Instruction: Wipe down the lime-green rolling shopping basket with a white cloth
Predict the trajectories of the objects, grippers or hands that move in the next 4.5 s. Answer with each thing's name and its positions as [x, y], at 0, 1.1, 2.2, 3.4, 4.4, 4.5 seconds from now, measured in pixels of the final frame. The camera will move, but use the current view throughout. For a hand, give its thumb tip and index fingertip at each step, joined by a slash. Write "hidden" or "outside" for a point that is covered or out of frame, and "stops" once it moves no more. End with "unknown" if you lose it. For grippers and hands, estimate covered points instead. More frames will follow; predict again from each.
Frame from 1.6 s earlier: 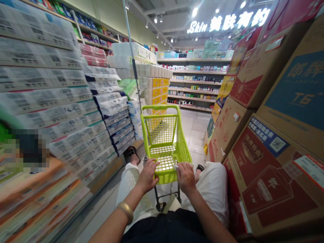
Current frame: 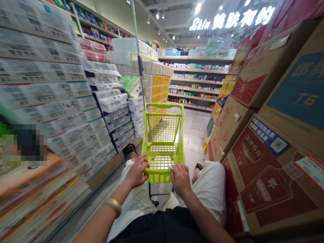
white cloth: [171, 169] [166, 172] [165, 174] [166, 171] [167, 162] [169, 157]
left hand: [144, 173]/[149, 169] [159, 188]/[164, 177] [158, 188]/[163, 177] stops
right hand: [172, 170]/[169, 169] [168, 178]/[163, 172] [167, 177]/[162, 173] [167, 173]/[162, 172] [168, 161]/[164, 162] [170, 157]/[166, 157]

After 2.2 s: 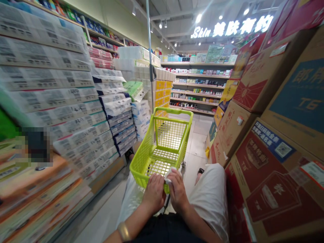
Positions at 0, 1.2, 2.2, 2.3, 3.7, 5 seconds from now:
white cloth: [169, 178] [169, 175] [170, 165] [172, 161] [170, 171] [170, 172]
left hand: [161, 192]/[166, 182] [160, 192]/[165, 183] [159, 190]/[165, 183] [160, 191]/[166, 183] [158, 193]/[164, 185] [156, 194]/[162, 189]
right hand: [171, 181]/[165, 177] [170, 177]/[166, 175] [171, 165]/[167, 165] [173, 161]/[169, 161] [171, 172]/[167, 172] [171, 176]/[166, 175]

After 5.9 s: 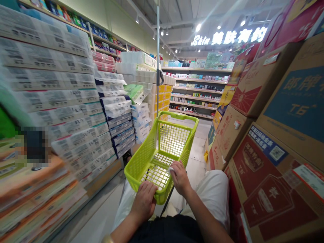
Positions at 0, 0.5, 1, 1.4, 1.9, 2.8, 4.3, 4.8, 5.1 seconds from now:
lime-green rolling shopping basket: [161, 156] [162, 156] [161, 156] [162, 156] [162, 156] [162, 157] [169, 156] stops
white cloth: [171, 169] [168, 174] [164, 184] [169, 174] [174, 165] [167, 178] [167, 165] [161, 170] [181, 154]
left hand: [151, 199]/[158, 193] [151, 199]/[157, 193] [151, 198]/[157, 194] [152, 199]/[158, 194] [153, 200]/[159, 194] [152, 200]/[158, 195] [158, 171]/[158, 170] [156, 181]/[155, 181] [157, 181]/[156, 180]
right hand: [170, 171]/[167, 172] [168, 175]/[165, 176] [165, 186]/[161, 185] [170, 177]/[166, 177] [176, 167]/[172, 168] [167, 180]/[164, 181] [171, 167]/[166, 165] [164, 172]/[158, 170] [182, 157]/[177, 156]

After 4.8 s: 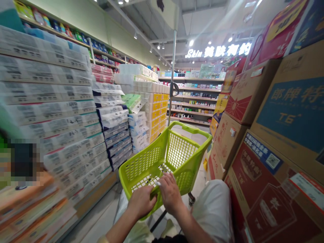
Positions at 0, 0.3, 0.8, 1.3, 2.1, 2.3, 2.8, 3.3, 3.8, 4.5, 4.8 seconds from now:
white cloth: [159, 183] [180, 164] [174, 170] [166, 175] [169, 173] [162, 180] [161, 181] [159, 183] [161, 180] [160, 182] [173, 168]
right hand: [162, 185]/[156, 183] [180, 167]/[175, 166] [175, 173]/[169, 172] [169, 177]/[164, 178] [171, 174]/[166, 175] [164, 181]/[159, 182] [161, 184]/[155, 184] [162, 183]/[157, 182] [165, 181]/[159, 180] [162, 183]/[157, 182] [174, 171]/[169, 172]

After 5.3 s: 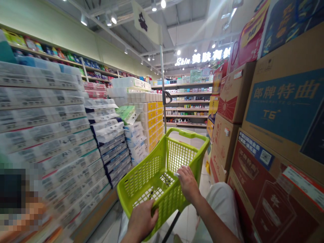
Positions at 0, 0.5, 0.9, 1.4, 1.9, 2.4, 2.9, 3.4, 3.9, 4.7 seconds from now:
lime-green rolling shopping basket: [163, 178] [163, 178] [164, 178] [164, 178] [165, 177] [166, 177] [166, 177] [166, 177] [166, 177] [163, 166]
white cloth: [177, 173] [178, 175] [160, 194] [159, 196] [167, 190] [169, 187] [171, 182] [173, 179] [176, 176] [195, 146]
left hand: [155, 210]/[154, 211] [155, 211]/[154, 211] [154, 212]/[154, 210] [155, 211]/[155, 209] [155, 211]/[155, 210] [156, 211]/[156, 209] [157, 210]/[157, 209] [157, 210]/[157, 209] [156, 208]/[154, 208] [137, 186]/[141, 184]
right hand: [178, 177]/[173, 177] [180, 177]/[174, 176] [164, 195]/[158, 195] [163, 197]/[157, 198] [164, 195]/[158, 196] [168, 190]/[163, 190] [172, 184]/[167, 185] [174, 182]/[169, 182] [177, 177]/[173, 178] [196, 148]/[194, 148]

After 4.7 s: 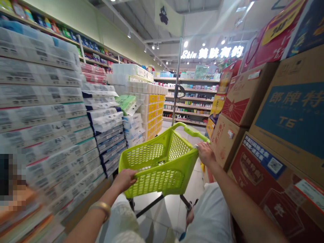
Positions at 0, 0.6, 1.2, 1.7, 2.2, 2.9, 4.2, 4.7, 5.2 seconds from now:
lime-green rolling shopping basket: [162, 162] [158, 161] [159, 164] [157, 164] [156, 171] stops
white cloth: [196, 145] [192, 149] [176, 158] [192, 155] [170, 171] [185, 169] [181, 170] [179, 170] [183, 171]
left hand: [134, 180]/[138, 178] [146, 172]/[145, 159] [158, 175]/[161, 161] [150, 172]/[154, 160] [148, 180]/[151, 168] [154, 182]/[160, 170] [159, 184]/[162, 171] stops
right hand: [198, 147]/[195, 147] [193, 150]/[190, 151] [178, 159]/[175, 159] [194, 156]/[191, 155] [174, 175]/[171, 172] [189, 171]/[185, 170] [184, 174]/[180, 169] [182, 173]/[178, 172] [186, 174]/[181, 168]

